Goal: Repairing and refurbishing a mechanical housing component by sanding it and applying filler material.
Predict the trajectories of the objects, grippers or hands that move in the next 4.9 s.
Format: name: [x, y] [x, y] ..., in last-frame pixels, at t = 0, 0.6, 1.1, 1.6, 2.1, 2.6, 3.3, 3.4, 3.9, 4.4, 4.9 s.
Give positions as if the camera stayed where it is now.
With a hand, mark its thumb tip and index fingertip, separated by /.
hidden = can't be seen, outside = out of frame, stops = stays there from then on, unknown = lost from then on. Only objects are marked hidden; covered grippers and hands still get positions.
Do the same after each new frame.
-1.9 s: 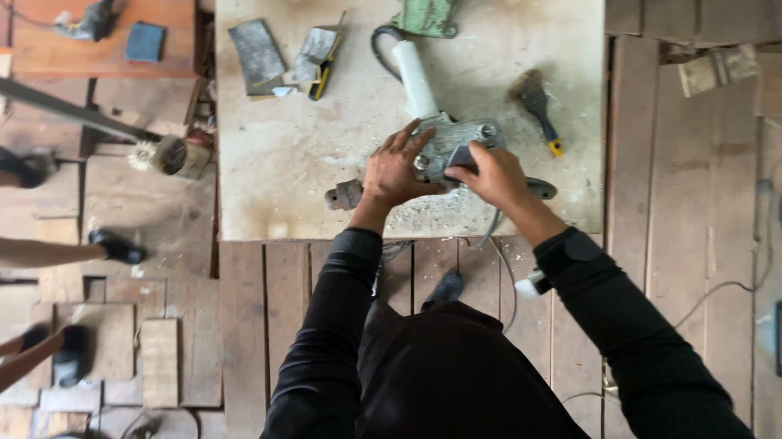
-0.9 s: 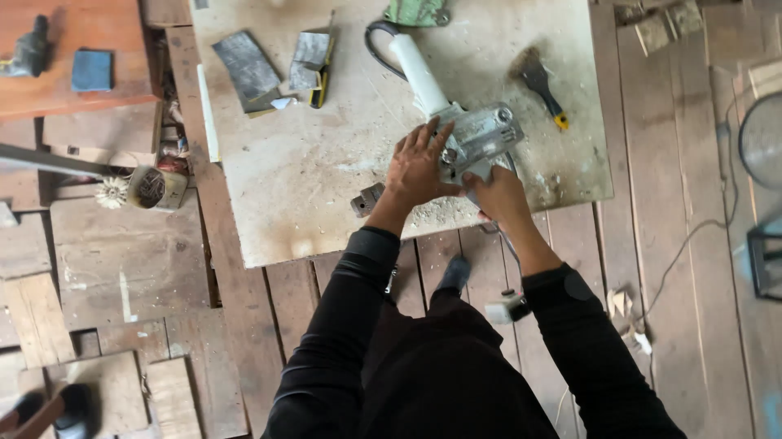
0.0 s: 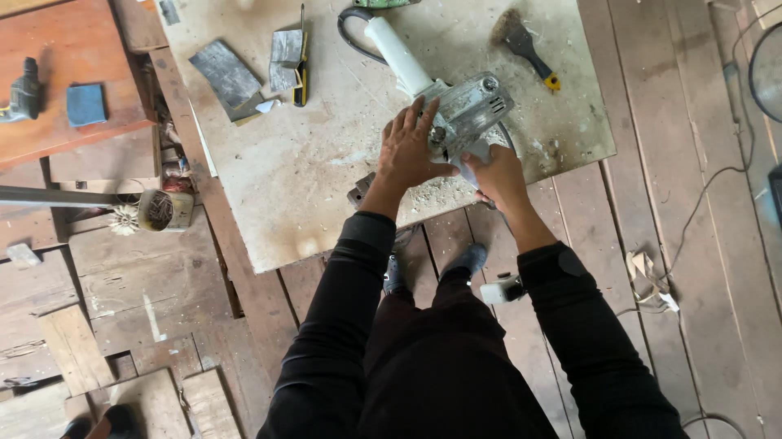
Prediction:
putty knife with green handle: [484, 174] [484, 167] [479, 184] [492, 172] [513, 145] [478, 175] [489, 170] [488, 168] [480, 180] [464, 191] [488, 176]
left hand: [454, 176]/[434, 97] [458, 177]/[434, 97] [452, 177]/[429, 96] [444, 140]/[438, 111] [494, 89]/[477, 95] [464, 127]/[455, 80] [461, 149]/[465, 84] [463, 149]/[466, 84] [464, 152]/[461, 90] [454, 151]/[458, 93] [456, 172]/[457, 94]
right hand: [464, 153]/[478, 167] [463, 147]/[477, 163] [463, 145]/[470, 159] [498, 140]/[494, 132] [499, 135]/[533, 87] [464, 169]/[481, 138] [462, 162]/[482, 128] [463, 163]/[484, 128] [468, 163]/[488, 160] [464, 165]/[475, 166] [480, 161]/[487, 159]

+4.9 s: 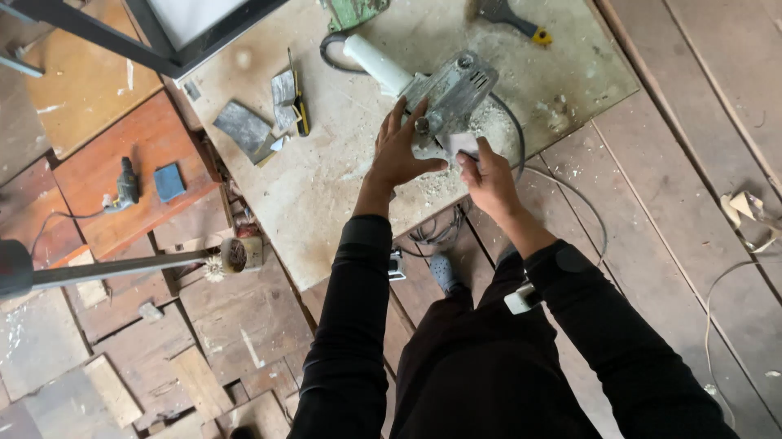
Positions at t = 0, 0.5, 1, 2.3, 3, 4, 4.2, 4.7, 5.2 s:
putty knife with green handle: [472, 168] [466, 168] [464, 165] [472, 184] [478, 155] [489, 165] [482, 166] [450, 199] [439, 186]
left hand: [445, 171]/[425, 99] [433, 165]/[425, 98] [430, 166]/[424, 100] [450, 139]/[428, 92] [435, 125]/[428, 99] [409, 131]/[410, 110] [411, 138]/[412, 119] [441, 153]/[415, 97] [446, 144]/[439, 108]
right hand: [459, 156]/[468, 152] [454, 153]/[462, 149] [448, 153]/[446, 140] [463, 148]/[469, 155] [464, 144]/[479, 121] [456, 145]/[441, 127] [450, 156]/[434, 139] [441, 151]/[444, 165] [446, 138]/[437, 155]

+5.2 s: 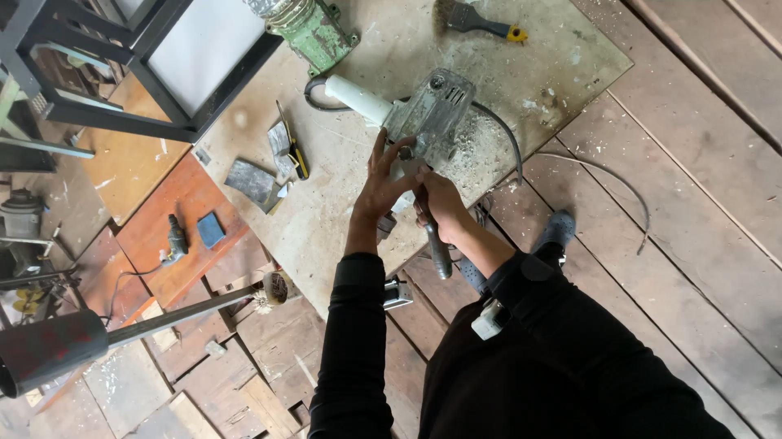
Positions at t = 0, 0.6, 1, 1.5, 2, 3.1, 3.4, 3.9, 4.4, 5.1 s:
putty knife with green handle: [426, 217] [430, 216] [430, 214] [432, 222] [440, 220] [452, 199] [447, 203] [429, 202] [420, 201] [421, 204]
left hand: [424, 176]/[412, 140] [420, 180]/[413, 142] [422, 178]/[409, 134] [425, 190]/[407, 137] [428, 191]/[405, 138] [404, 177]/[392, 171] [401, 181]/[387, 166] [390, 186]/[376, 159] [386, 184]/[379, 164] [389, 189]/[381, 167]
right hand: [424, 169]/[418, 188] [421, 162]/[419, 187] [419, 152]/[415, 182] [420, 162]/[419, 194] [417, 159]/[423, 193] [436, 175]/[438, 163] [421, 184]/[429, 155] [402, 203]/[416, 165] [389, 206]/[399, 168] [392, 211]/[401, 172]

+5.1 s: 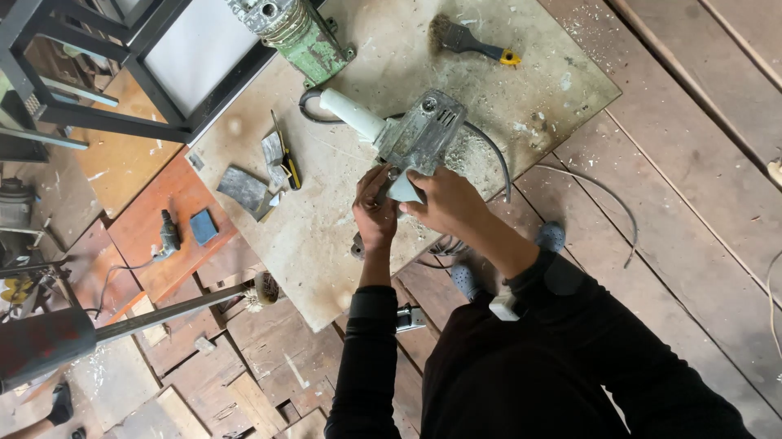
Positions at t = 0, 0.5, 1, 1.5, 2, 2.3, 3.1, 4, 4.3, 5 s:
left hand: [398, 190]/[390, 167] [402, 174]/[391, 159] [401, 176]/[385, 157] [400, 179]/[393, 158] [397, 181]/[393, 156] [397, 177]/[392, 157] [398, 183]/[391, 167] stops
right hand: [401, 212]/[410, 172] [422, 176]/[410, 174] [404, 196]/[409, 167] [406, 203]/[411, 177] [410, 200]/[412, 176] [410, 197]/[411, 174] [406, 201]/[407, 178] [409, 207]/[408, 178] [411, 201]/[407, 175] [412, 215]/[411, 184]

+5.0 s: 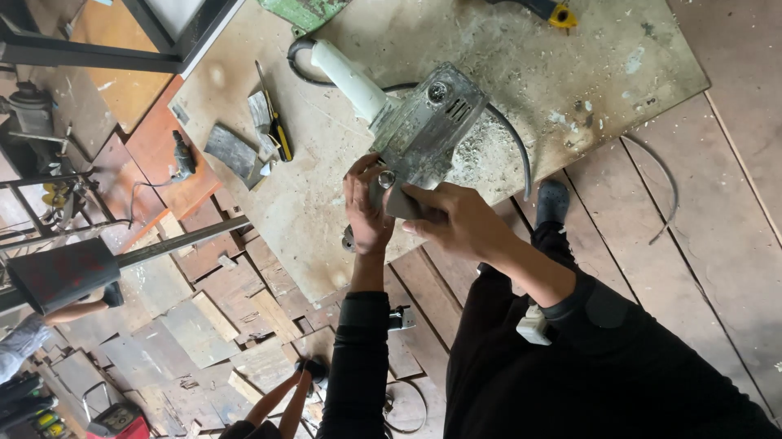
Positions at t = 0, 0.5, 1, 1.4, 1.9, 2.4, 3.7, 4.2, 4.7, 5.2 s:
putty knife with green handle: [433, 216] [431, 216] [441, 221] [442, 221] [441, 220] [443, 221] [441, 193] [440, 178] stops
left hand: [396, 181]/[385, 166] [391, 182]/[383, 167] [393, 183]/[384, 166] [395, 181]/[384, 165] [395, 184]/[386, 166] [396, 184]/[384, 165] [398, 177]/[383, 162] [408, 174]/[383, 160] stops
right hand: [406, 230]/[407, 187] [402, 227]/[405, 184] [398, 231]/[407, 184] [398, 231]/[404, 181] [398, 230]/[403, 180] [398, 231]/[403, 182] [414, 208]/[407, 176] [412, 195]/[405, 168] [418, 197]/[411, 170] [417, 196]/[412, 172]

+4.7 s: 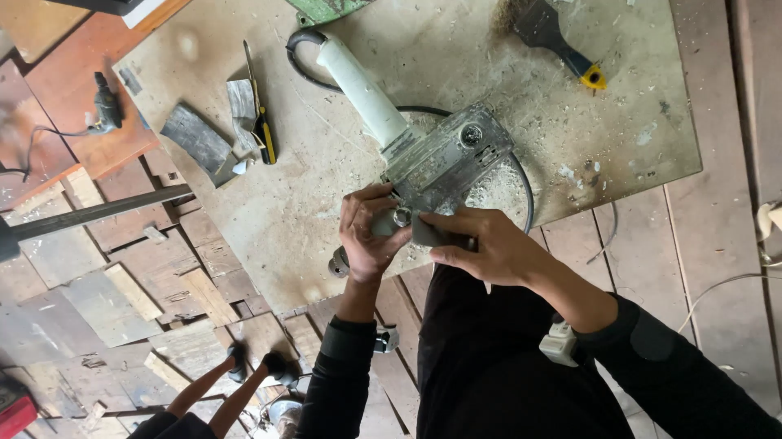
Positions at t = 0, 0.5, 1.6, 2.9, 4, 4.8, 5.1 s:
putty knife with green handle: [462, 241] [465, 239] [463, 226] [482, 227] [483, 215] stops
right hand: [432, 257]/[423, 216] [433, 259]/[424, 220] [437, 254]/[427, 215] [433, 253]/[418, 206] [427, 227]/[431, 183] [434, 225]/[436, 177] [432, 225]/[439, 178]

